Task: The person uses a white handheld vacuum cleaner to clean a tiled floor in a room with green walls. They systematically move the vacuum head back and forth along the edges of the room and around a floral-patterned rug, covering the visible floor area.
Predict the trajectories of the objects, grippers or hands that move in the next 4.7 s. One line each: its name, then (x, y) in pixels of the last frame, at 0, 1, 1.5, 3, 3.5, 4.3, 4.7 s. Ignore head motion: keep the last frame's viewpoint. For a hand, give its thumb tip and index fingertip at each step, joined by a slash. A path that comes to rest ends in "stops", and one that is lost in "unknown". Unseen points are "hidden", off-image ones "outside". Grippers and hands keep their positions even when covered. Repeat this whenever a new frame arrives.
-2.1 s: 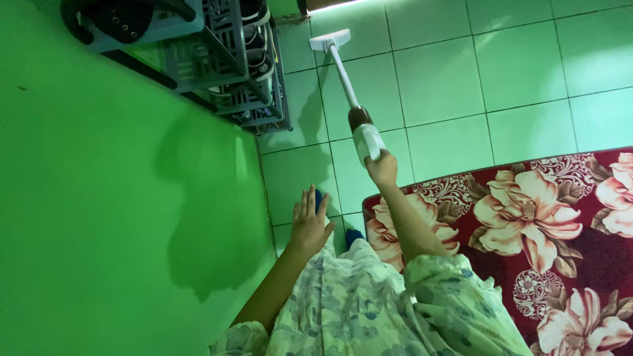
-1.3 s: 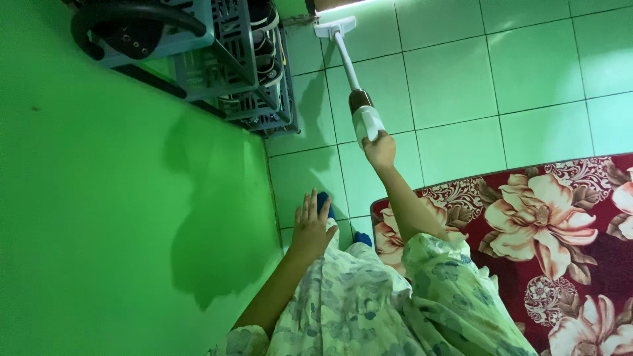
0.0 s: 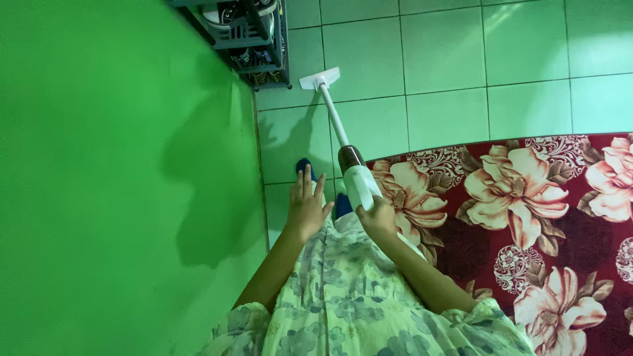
white handheld stick vacuum cleaner: (350, 157) (311, 63) (301, 30) (365, 217) (367, 282) outside outside
left hand: (332, 202)/(321, 173) (300, 159)/(294, 129) (287, 149)/(282, 118) (326, 265)/(316, 236) (330, 318)/(321, 288) outside outside
right hand: (359, 207)/(368, 198) (311, 106)/(321, 107) (300, 70)/(310, 71) (376, 262)/(388, 252) (376, 332)/(388, 319) outside outside

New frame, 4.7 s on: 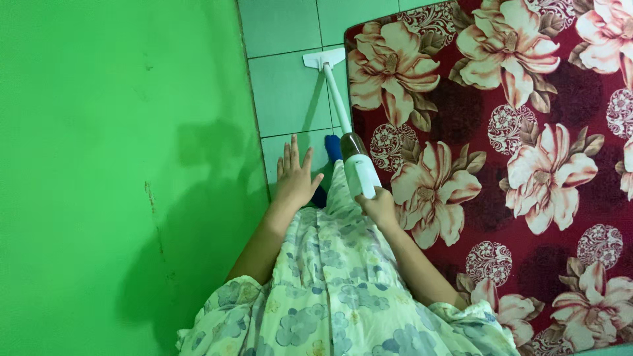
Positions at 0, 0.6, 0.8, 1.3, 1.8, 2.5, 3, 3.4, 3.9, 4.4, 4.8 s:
white handheld stick vacuum cleaner: (352, 144) (342, 95) (337, 70) (330, 16) outside (324, 8) (327, 100) (327, 167) (324, 185) (317, 151) (311, 110)
left hand: (321, 174)/(309, 146) (319, 153)/(306, 125) (315, 134)/(303, 107) (299, 98)/(284, 70) (290, 90)/(273, 66) (285, 115)/(269, 90) (293, 171)/(279, 144) (305, 218)/(293, 191) (304, 224)/(292, 197) (296, 206)/(283, 181) (291, 174)/(279, 151)
right hand: (357, 197)/(362, 194) (345, 144)/(352, 145) (339, 119)/(346, 120) (332, 63)/(340, 67) (326, 20)/(335, 25) (329, 49)/(337, 57) (334, 142)/(341, 147) (331, 215)/(340, 214) (327, 237)/(335, 234) (321, 201)/(330, 199) (314, 160)/(323, 159)

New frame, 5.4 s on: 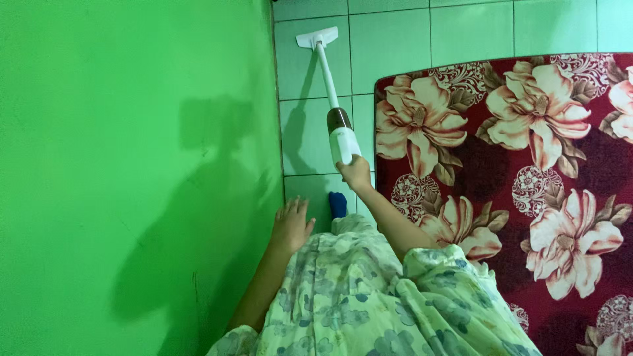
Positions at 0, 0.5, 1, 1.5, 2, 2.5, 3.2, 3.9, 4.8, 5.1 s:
white handheld stick vacuum cleaner: (338, 119) (326, 78) (324, 87) (328, 156) (328, 230) (317, 266) (299, 269) (291, 263) (290, 214) (290, 187)
left hand: (313, 219)/(304, 200) (307, 217)/(296, 198) (303, 231)/(292, 210) (306, 258)/(296, 237) (316, 285)/(307, 265) (308, 303)/(300, 286) (293, 308)/(288, 315) (293, 311)/(286, 303) (287, 251)/(279, 236) (286, 225)/(278, 211)
right hand: (338, 163)/(345, 162) (324, 117)/(332, 120) (322, 125)/(330, 127) (328, 195)/(337, 197) (326, 276)/(336, 272) (314, 319)/(319, 314) (287, 333)/(289, 329) (308, 324)/(307, 309) (363, 264)/(367, 244) (370, 244)/(374, 224)

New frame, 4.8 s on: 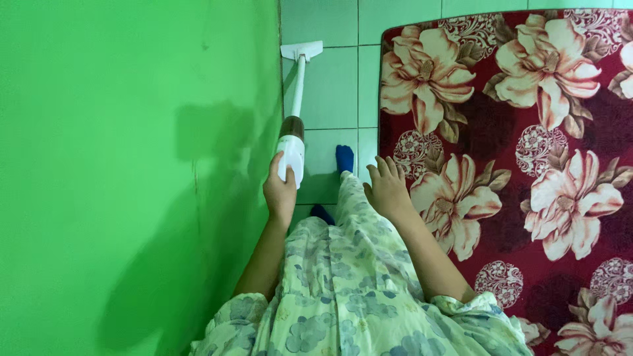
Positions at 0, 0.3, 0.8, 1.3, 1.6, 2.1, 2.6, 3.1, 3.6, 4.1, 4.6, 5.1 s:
white handheld stick vacuum cleaner: (292, 128) (293, 98) (293, 59) (295, 15) outside outside outside (296, 27) (297, 139) (294, 207) (298, 271) (298, 334)
left hand: (288, 166)/(281, 152) (288, 138)/(280, 124) (289, 101)/(281, 91) (290, 55)/(282, 46) (293, 32)/(283, 22) outside outside (283, 60)/(275, 50) (286, 175)/(279, 165) (284, 243)/(276, 234) (288, 312)/(278, 300) outside
right hand: (365, 184)/(370, 165) (373, 166)/(377, 147) (375, 137)/(377, 122) (382, 113)/(384, 99) (388, 106)/(388, 93) (387, 103)/(388, 92) (386, 109)/(387, 98) (387, 139)/(389, 126) (376, 217)/(375, 203) (385, 265)/(385, 250) (395, 324)/(395, 308) outside

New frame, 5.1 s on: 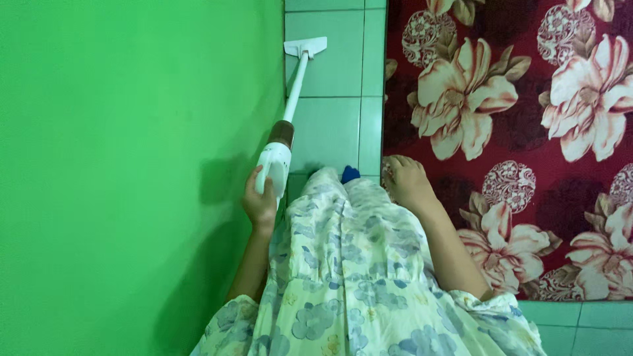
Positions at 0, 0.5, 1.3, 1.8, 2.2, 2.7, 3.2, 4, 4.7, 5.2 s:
white handheld stick vacuum cleaner: (282, 133) (277, 206) (278, 210) (283, 164) (288, 120) (289, 67) (285, 5) outside outside (320, 84)
left hand: (269, 178)/(261, 169) (265, 254)/(259, 242) (269, 253)/(264, 241) (274, 205)/(267, 195) (277, 162)/(270, 152) (277, 109)/(270, 99) (273, 48)/(265, 38) outside (283, 2)/outside (308, 124)/(302, 112)
right hand: (385, 176)/(385, 159) (356, 234)/(357, 219) (365, 262)/(367, 247) (377, 221)/(379, 208) (390, 191)/(392, 176) (393, 153)/(395, 141) (391, 98)/(393, 86) (385, 68)/(389, 58) (394, 91)/(398, 80) (414, 163)/(414, 149)

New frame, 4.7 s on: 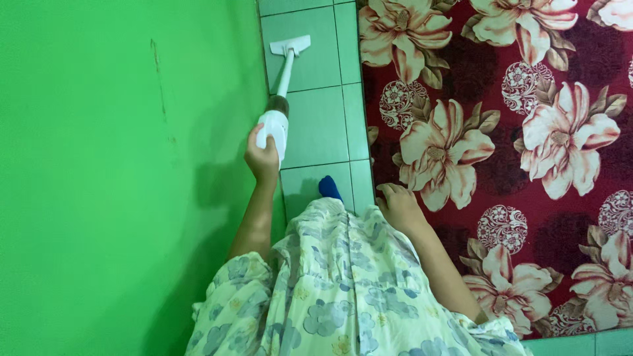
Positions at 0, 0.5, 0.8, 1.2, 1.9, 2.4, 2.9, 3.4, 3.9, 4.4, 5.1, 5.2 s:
white handheld stick vacuum cleaner: (278, 105) (311, 201) (325, 254) (327, 307) (325, 319) (329, 263) (330, 208) (322, 145) (315, 86) (318, 76) (340, 194) (345, 214)
left hand: (269, 136)/(262, 125) (304, 237)/(297, 226) (320, 296)/(312, 283) (321, 351)/(314, 338) outside/(315, 348) (322, 303)/(316, 291) (321, 247)/(314, 236) (316, 182)/(310, 171) (308, 121)/(302, 111) (309, 109)/(304, 98) (331, 229)/(324, 218) (336, 250)/(329, 239)
right hand: (378, 199)/(380, 187) (406, 261)/(404, 246) (409, 297)/(408, 284) (400, 334)/(398, 318) outside/(389, 343) (408, 316)/(407, 298) (414, 288)/(413, 276) (410, 233)/(409, 219) (404, 199)/(406, 187) (404, 199)/(406, 187) (438, 275)/(438, 260) (439, 288)/(438, 272)

